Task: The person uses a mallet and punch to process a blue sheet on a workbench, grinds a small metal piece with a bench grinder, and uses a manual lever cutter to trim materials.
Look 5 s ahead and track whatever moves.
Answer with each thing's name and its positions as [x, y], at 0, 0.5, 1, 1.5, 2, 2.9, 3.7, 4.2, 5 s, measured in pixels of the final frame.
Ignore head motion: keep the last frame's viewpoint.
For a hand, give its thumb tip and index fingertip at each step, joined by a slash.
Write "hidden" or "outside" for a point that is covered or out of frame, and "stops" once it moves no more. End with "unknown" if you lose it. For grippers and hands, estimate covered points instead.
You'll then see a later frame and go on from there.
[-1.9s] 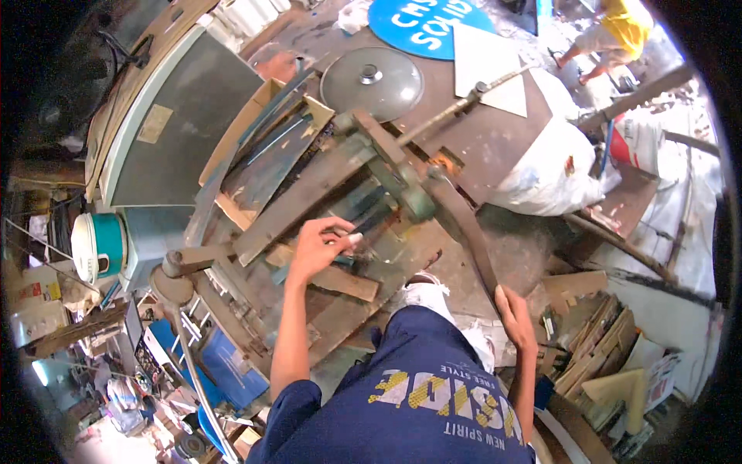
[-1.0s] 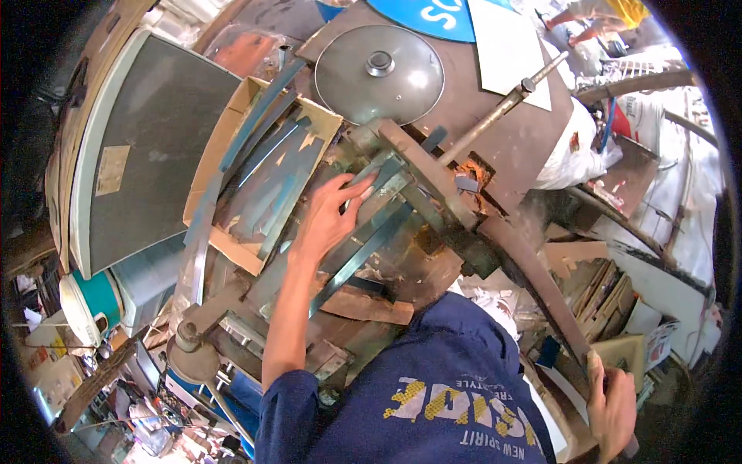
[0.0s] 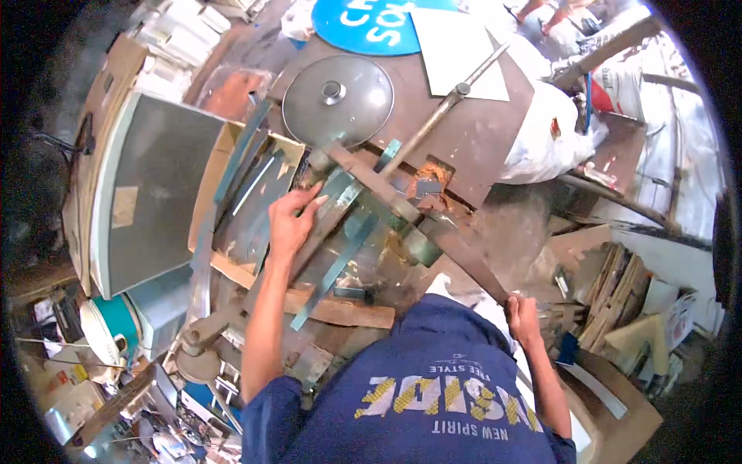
rusty cutter lever handle: [473, 267] [562, 334] hidden hidden hidden hidden hidden hidden hidden
short dark steel strip: [334, 187] [553, 318] outside outside [352, 428] hidden outside outside outside
left hand: [319, 196]/[319, 178] [554, 338]/[550, 318] outside outside outside outside stops
right hand: [507, 292]/[508, 303] [574, 336]/[569, 302] outside outside [342, 428]/[351, 422] outside outside outside outside

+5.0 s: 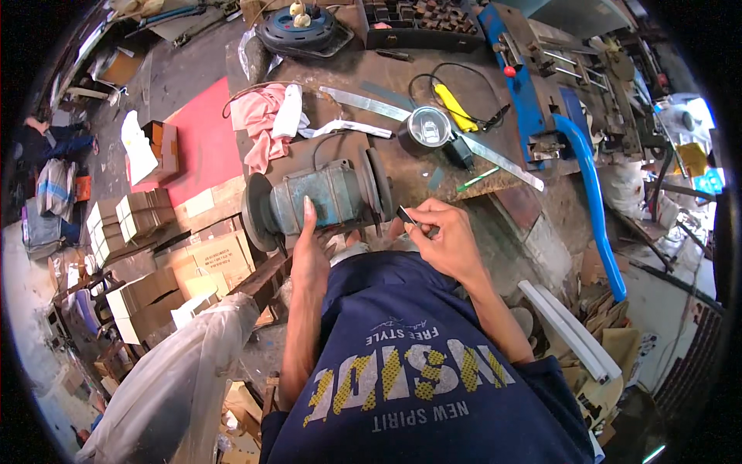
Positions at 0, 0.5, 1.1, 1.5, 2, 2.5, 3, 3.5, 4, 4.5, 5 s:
short dark steel strip: [412, 220] [403, 219] [430, 245] [413, 229] [422, 218] [428, 210] [420, 213] [427, 207] [464, 275] [501, 378] [454, 439]
left hand: [307, 200]/[333, 203] [307, 200]/[332, 203] [306, 201]/[332, 206] [296, 201]/[325, 207] [315, 202]/[328, 201] [297, 204]/[322, 207] [296, 205]/[326, 208] [298, 208]/[322, 212] [407, 281]/[415, 244] [497, 368]/[498, 358] [453, 439]/[456, 434]
right hand: [410, 222]/[408, 210] [401, 223]/[398, 209] [427, 254]/[416, 229] [424, 246]/[406, 219] [447, 203]/[445, 200] [411, 209]/[413, 207] [404, 215]/[403, 211] [407, 212]/[408, 205] [475, 276]/[473, 261] [516, 401]/[523, 382] [457, 444]/[456, 440]

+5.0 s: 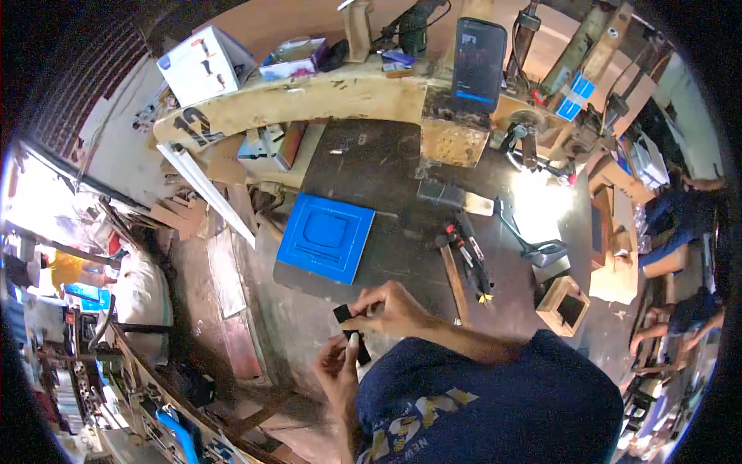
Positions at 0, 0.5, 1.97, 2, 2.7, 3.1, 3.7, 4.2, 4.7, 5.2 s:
short dark steel strip: [351, 333] [350, 306] [349, 278] [349, 279] [348, 278] [346, 278] [347, 275] [341, 287] [325, 380] [328, 383]
small grey metal blade: hidden hidden [386, 262] [386, 263] [346, 263] [346, 265] [367, 269] hidden hidden hidden
left hand: [352, 341]/[348, 336] [348, 307]/[350, 313] [342, 282]/[341, 289] [343, 283]/[343, 291] [340, 283]/[339, 288] [340, 281]/[338, 288] [339, 278]/[338, 287] [336, 287]/[336, 296] [326, 373]/[326, 382] [348, 396]/[348, 404]
right hand: [349, 328]/[352, 317] [419, 245]/[410, 234] [387, 262]/[389, 258] [388, 263]/[390, 259] [351, 263]/[349, 258] [351, 266]/[348, 262] [375, 273]/[371, 270] [419, 216]/[420, 210] [513, 87]/[516, 85] [483, 85]/[497, 83]

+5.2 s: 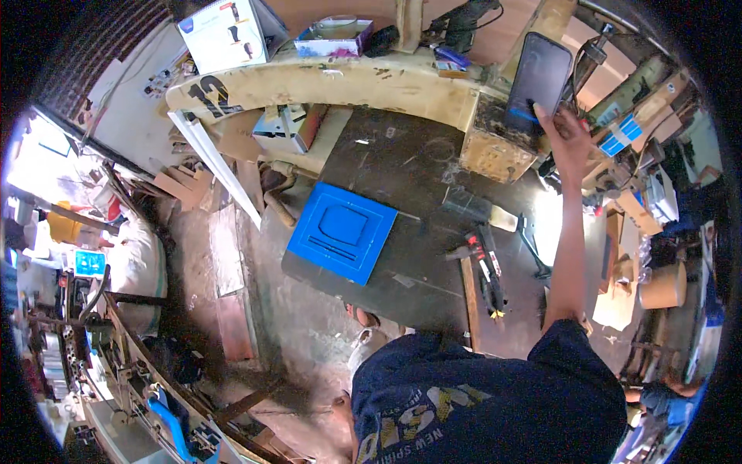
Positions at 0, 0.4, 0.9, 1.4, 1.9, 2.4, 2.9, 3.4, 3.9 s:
left hand: [341, 390]/[340, 398] [325, 378]/[324, 387] [330, 379]/[329, 388] [334, 384]/[330, 393] [335, 382]/[334, 389] [335, 383]/[333, 390] [337, 385]/[333, 392] [340, 386]/[338, 392] [308, 370]/[311, 379]
right hand: [539, 106]/[550, 106] [548, 105]/[551, 104] [551, 110]/[546, 112] [548, 105]/[543, 111] [551, 105]/[545, 108] [552, 105]/[546, 106] [550, 105]/[543, 109] [553, 104]/[546, 112] [580, 135]/[570, 113]

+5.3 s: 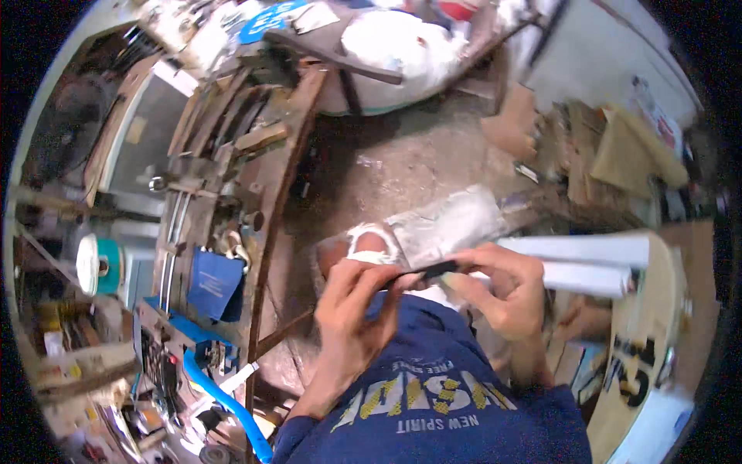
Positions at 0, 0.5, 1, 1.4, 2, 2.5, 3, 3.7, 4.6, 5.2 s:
rusty cutter lever handle: [354, 65] [354, 65] [355, 74] [328, 40] [318, 41] [326, 45] [339, 82] [340, 80] [287, 29] [287, 29]
short dark steel strip: [424, 273] [292, 72] [245, 68] [251, 74] [257, 75] [257, 75] [250, 77] [239, 62] [232, 101] [223, 88]
left hand: [402, 276]/[395, 267] [286, 80]/[285, 80] [240, 83]/[238, 78] [248, 87]/[250, 79] [252, 87]/[254, 80] [252, 87]/[254, 79] [251, 90]/[253, 83] [242, 57]/[245, 54] [239, 91]/[233, 91] [229, 82]/[223, 80]
right hand: [458, 276]/[452, 259] [393, 70]/[394, 72] [375, 81]/[389, 91] [336, 11]/[359, 1] [320, 12]/[348, 6] [331, 16]/[362, 12] [378, 92]/[385, 93] [375, 88]/[392, 102] [297, 75]/[287, 73] [290, 60]/[291, 60]

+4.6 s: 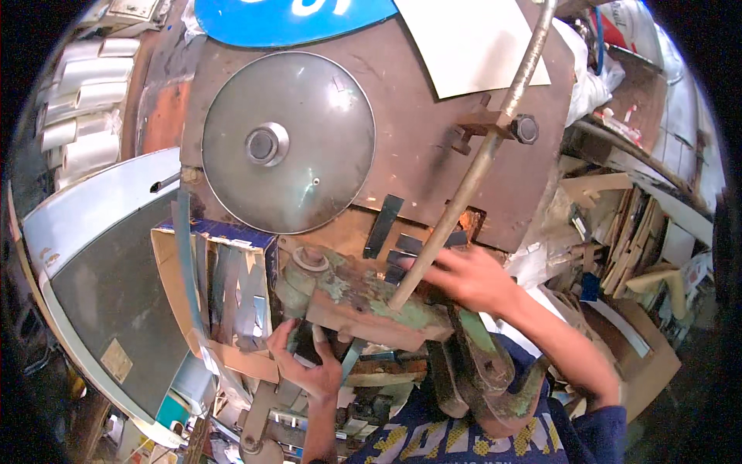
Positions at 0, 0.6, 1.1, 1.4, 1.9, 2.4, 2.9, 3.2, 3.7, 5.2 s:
short dark steel strip: [304, 342] [284, 356] hidden hidden hidden hidden hidden hidden hidden hidden
tiny steel piece: hidden [430, 257] [618, 428] [596, 449] outside outside outside outside outside outside
left hand: [312, 327]/[290, 319] [290, 344]/[266, 337] [611, 429]/[628, 427] [595, 448]/[614, 437] outside outside outside outside outside/[336, 460] outside
right hand: [439, 277]/[412, 256] [439, 265]/[441, 260] [613, 422]/[625, 423] [590, 450]/[600, 452] outside outside outside outside outside outside

